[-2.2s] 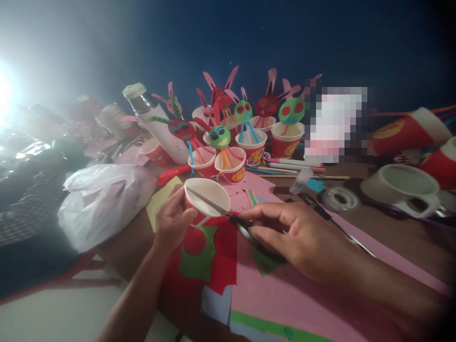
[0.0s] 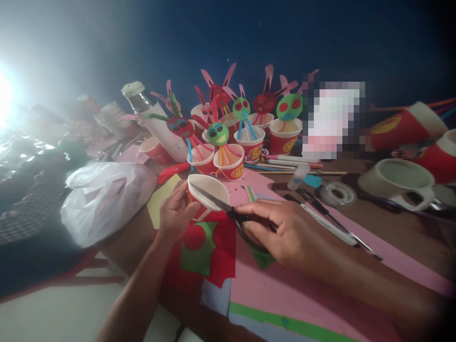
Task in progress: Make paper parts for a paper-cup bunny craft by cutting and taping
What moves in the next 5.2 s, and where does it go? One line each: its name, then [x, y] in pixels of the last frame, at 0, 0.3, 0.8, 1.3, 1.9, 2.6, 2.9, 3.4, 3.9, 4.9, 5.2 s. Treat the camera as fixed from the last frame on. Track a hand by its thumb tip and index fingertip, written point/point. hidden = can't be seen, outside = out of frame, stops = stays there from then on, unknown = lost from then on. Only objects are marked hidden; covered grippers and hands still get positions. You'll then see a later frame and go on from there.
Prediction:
red paper cup with punched holes: [208, 196] [209, 196] [209, 195] [205, 193] [205, 193] [215, 197] [215, 196] [215, 191] [208, 197] [205, 236] [180, 212]
black-handled scissors: [234, 212] [236, 213] [233, 210] [232, 210] [231, 210] [232, 209] [233, 209] [229, 212] [227, 216] [234, 267] [258, 242]
left hand: [200, 201]/[197, 181] [201, 202]/[197, 180] [202, 201]/[199, 180] [198, 203]/[195, 182] [196, 203]/[192, 180] [209, 207]/[199, 178] [206, 206]/[194, 177] [194, 194]/[197, 171] [191, 200]/[193, 181] [212, 247]/[223, 213] [170, 205]/[182, 193]
right hand: [247, 224]/[228, 218] [246, 220]/[229, 217] [252, 223]/[233, 212] [247, 217]/[229, 214] [244, 216]/[229, 217] [251, 225]/[233, 214] [242, 214]/[228, 214] [243, 224]/[226, 211] [238, 221]/[229, 225] [253, 269]/[231, 284] [276, 243]/[257, 244]

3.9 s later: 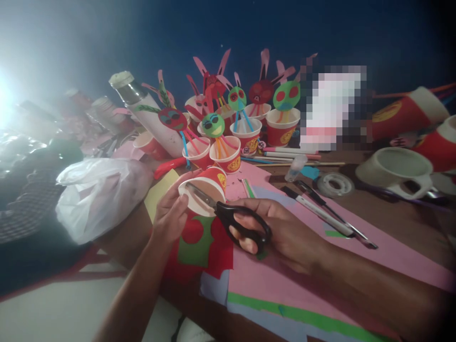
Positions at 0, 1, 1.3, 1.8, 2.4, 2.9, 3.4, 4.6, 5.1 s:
red paper cup with punched holes: [204, 191] [201, 230] [175, 208] [186, 226] [200, 209] [200, 209] [191, 204] [196, 205] [197, 204]
black-handled scissors: [222, 209] [230, 260] [253, 235] [242, 222] [240, 198] [238, 199] [228, 216] [226, 220] [220, 223]
left hand: [186, 195]/[187, 175] [208, 241]/[219, 206] [164, 201]/[177, 188] [173, 231]/[184, 196] [177, 200]/[194, 191] [175, 202]/[190, 187] [171, 198]/[182, 196] [179, 197]/[188, 209] [183, 198]/[193, 198]
right hand: [232, 214]/[223, 219] [248, 261]/[227, 276] [271, 235]/[252, 237] [261, 227]/[247, 223] [251, 201]/[240, 195] [248, 203]/[240, 197] [244, 225]/[230, 216] [243, 233]/[226, 220] [240, 239]/[223, 225]

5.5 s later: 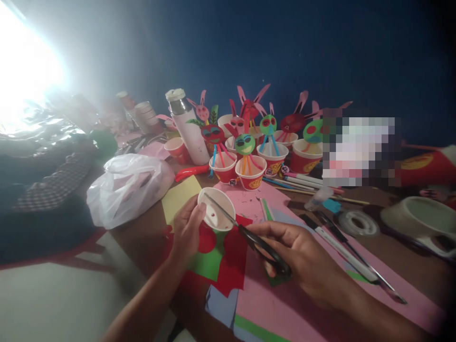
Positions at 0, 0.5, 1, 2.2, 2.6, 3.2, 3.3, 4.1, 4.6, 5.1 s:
red paper cup with punched holes: [217, 210] [218, 212] [218, 211] [202, 202] [214, 208] [237, 212] [241, 213] [223, 240] [237, 241] [264, 241]
black-handled scissors: [242, 230] [239, 236] [239, 234] [254, 248] [286, 245] [322, 241] [323, 242] hidden hidden [333, 267]
left hand: [204, 203]/[212, 201] [206, 204]/[212, 199] [205, 206]/[212, 200] [188, 196]/[189, 184] [196, 193]/[205, 190] unknown
right hand: [254, 235]/[242, 235] [253, 251]/[237, 239] [254, 253]/[238, 237] [270, 255]/[253, 243] unknown

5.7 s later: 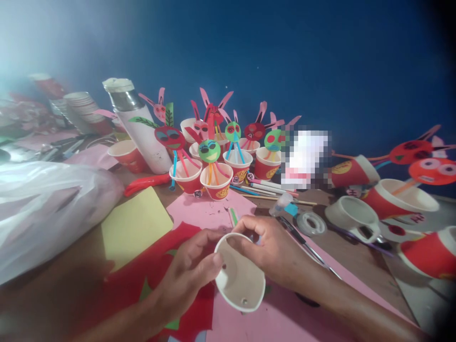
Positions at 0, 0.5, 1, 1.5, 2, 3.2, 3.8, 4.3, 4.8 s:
red paper cup with punched holes: [240, 272] [245, 284] [219, 240] [221, 244] [213, 240] [217, 239] [232, 261] [230, 232] [202, 222]
left hand: [222, 254]/[231, 239] [229, 265]/[237, 244] [196, 219]/[214, 212] [197, 220]/[219, 213] [188, 214]/[213, 205] [217, 267]/[202, 215] [200, 300]/[207, 233] [207, 259]/[207, 210] [192, 239]/[193, 199]
right hand: [232, 237]/[233, 246] [238, 239]/[242, 252] [239, 239]/[234, 206] [231, 258]/[225, 206] [226, 273]/[227, 202] [223, 285]/[221, 212] [231, 282]/[222, 225] [228, 259]/[223, 213] [241, 231]/[235, 200]

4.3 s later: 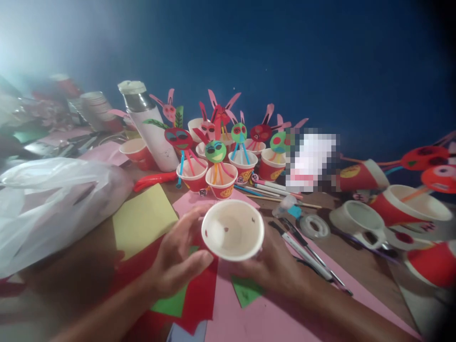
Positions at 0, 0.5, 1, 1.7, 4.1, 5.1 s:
red paper cup with punched holes: [233, 231] [208, 222] [215, 240] [212, 250] [193, 209] [193, 209]
bunch of green and white straw pieces: [238, 217] [238, 217] [242, 236] [265, 212] hidden outside
left hand: [210, 255]/[212, 209] [198, 235]/[198, 198] [212, 257]/[214, 220] [200, 286]/[210, 219] [167, 304]/[169, 280] unknown
right hand: [230, 256]/[227, 213] [244, 230]/[239, 201] [241, 227]/[249, 231] [265, 210]/[262, 206] unknown

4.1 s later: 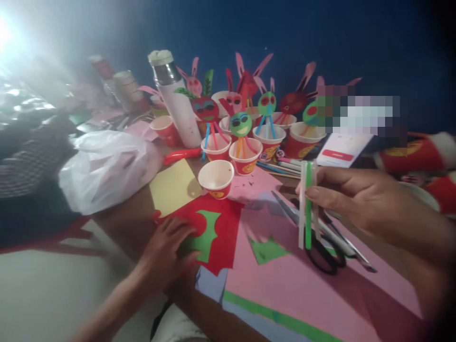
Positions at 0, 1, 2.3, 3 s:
black-handled scissors: [313, 237] [313, 237] [310, 223] [327, 218]
bunch of green and white straw pieces: hidden [284, 296] [315, 235] [347, 235]
green paper scrap with round cutouts: [202, 238] hidden [225, 217] [225, 217]

